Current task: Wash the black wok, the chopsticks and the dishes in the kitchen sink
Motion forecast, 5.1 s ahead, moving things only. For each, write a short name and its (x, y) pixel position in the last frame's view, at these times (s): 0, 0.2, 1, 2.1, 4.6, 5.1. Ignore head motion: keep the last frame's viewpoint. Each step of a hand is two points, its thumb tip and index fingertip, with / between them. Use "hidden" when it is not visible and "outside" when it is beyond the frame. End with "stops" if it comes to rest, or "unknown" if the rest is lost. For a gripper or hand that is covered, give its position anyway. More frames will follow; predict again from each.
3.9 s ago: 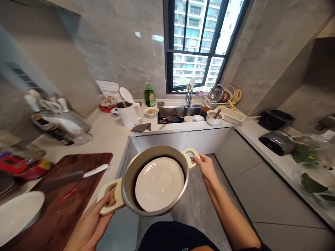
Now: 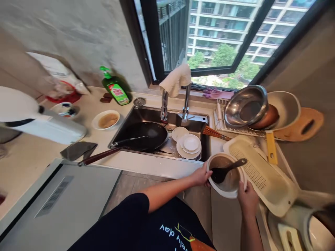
white ceramic pot with black ladle: (226, 175) (224, 174) (221, 170) (221, 170) hidden hidden
left hand: (214, 172)/(211, 165) (203, 172)/(205, 165) (131, 142)/(129, 142) (146, 172)/(158, 169) unknown
right hand: (240, 181)/(242, 179) (239, 179)/(250, 173) (196, 133)/(197, 130) (160, 178)/(164, 168) unknown

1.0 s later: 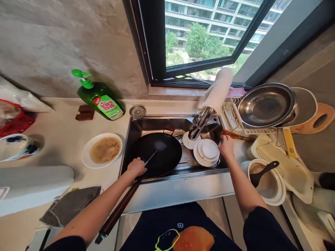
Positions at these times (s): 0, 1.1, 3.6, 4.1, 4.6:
left hand: (145, 169)/(142, 168) (195, 213)/(202, 201) unknown
right hand: (220, 142)/(219, 138) (210, 212)/(208, 198) unknown

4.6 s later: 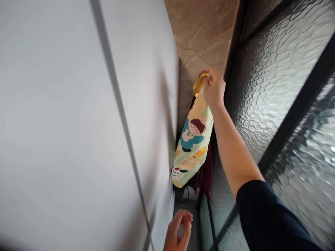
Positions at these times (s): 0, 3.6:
right hand: (206, 73)/(200, 74) outside

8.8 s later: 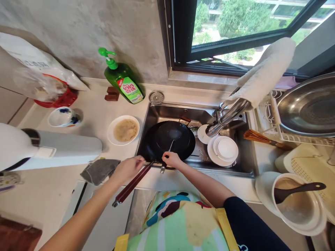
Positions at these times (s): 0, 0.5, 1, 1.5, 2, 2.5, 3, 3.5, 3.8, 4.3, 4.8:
metal spatula with black handle: (168, 154) (186, 154) (180, 155) (176, 153) (178, 151) (179, 152) stops
bamboo pot brush: (264, 140) (264, 140) (264, 140) (264, 140) (264, 140) (264, 140) (264, 140) (264, 140) (264, 140) (260, 139) (229, 137)
chrome faucet draped with a white cloth: (245, 101) (245, 101) (230, 95) stops
left hand: (146, 164)/(145, 165) (190, 156)/(189, 158) (182, 157)/(183, 157) (178, 154)/(180, 152) (181, 153)/(183, 152) (181, 153)/(184, 152) (181, 155)/(184, 153) (182, 154)/(185, 152) (182, 154)/(184, 153) (182, 157)/(185, 153) (184, 160)/(184, 159)
right hand: (163, 157)/(163, 159) (188, 167)/(183, 166) (215, 122)/(211, 114) (226, 122)/(226, 123) (226, 122)/(226, 123) (223, 121)/(222, 122) (223, 120)/(223, 121) (224, 121)/(222, 123) (228, 121)/(225, 120) (269, 143)/(269, 140) (231, 148)/(234, 146)

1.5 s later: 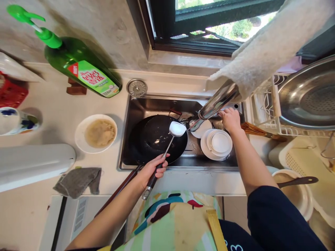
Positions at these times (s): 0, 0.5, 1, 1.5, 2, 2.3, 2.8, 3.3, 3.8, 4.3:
metal spatula with black handle: (164, 156) (166, 155) (168, 155) (168, 155) (169, 154) (169, 155) (173, 155) (170, 157) stops
bamboo pot brush: (260, 132) (260, 132) (260, 132) (260, 132) (260, 132) (260, 132) (254, 131) (223, 132) (184, 134) (191, 133)
left hand: (166, 158)/(169, 155) (169, 157)/(172, 155) (170, 157)/(173, 155) (169, 159)/(173, 155) (171, 158)/(174, 155) (170, 158)/(174, 155) (171, 161)/(175, 155) (173, 166)/(174, 163) (175, 174)/(172, 170) (174, 171)/(170, 168)
right hand: (220, 115)/(220, 115) (220, 115)/(220, 116) (217, 114)/(216, 115) (217, 113)/(217, 114) (217, 115)/(216, 116) (223, 115)/(219, 113) (264, 136)/(264, 132) (225, 144)/(228, 141) (190, 142)/(194, 139) (192, 143)/(196, 141)

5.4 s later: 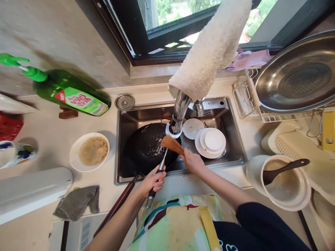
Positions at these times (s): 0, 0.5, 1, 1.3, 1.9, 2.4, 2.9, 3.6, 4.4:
bamboo pot brush: (174, 146) (184, 138) (185, 135) (179, 140) (182, 136) (185, 134) (185, 131) (180, 140) (202, 134)
left hand: (168, 173)/(165, 170) (169, 173)/(166, 170) (168, 177)/(165, 174) (167, 177)/(164, 174) (162, 178)/(160, 174) (168, 180)/(164, 176) (167, 178)/(164, 174) (167, 176)/(164, 171) (165, 179)/(163, 171)
right hand: (182, 154)/(186, 149) (187, 148)/(192, 146) (186, 147)/(191, 145) (185, 147)/(189, 143) (187, 144)/(191, 140) (185, 146)/(189, 145) (185, 144)/(189, 143) (186, 152)/(189, 150) (205, 145)/(206, 146)

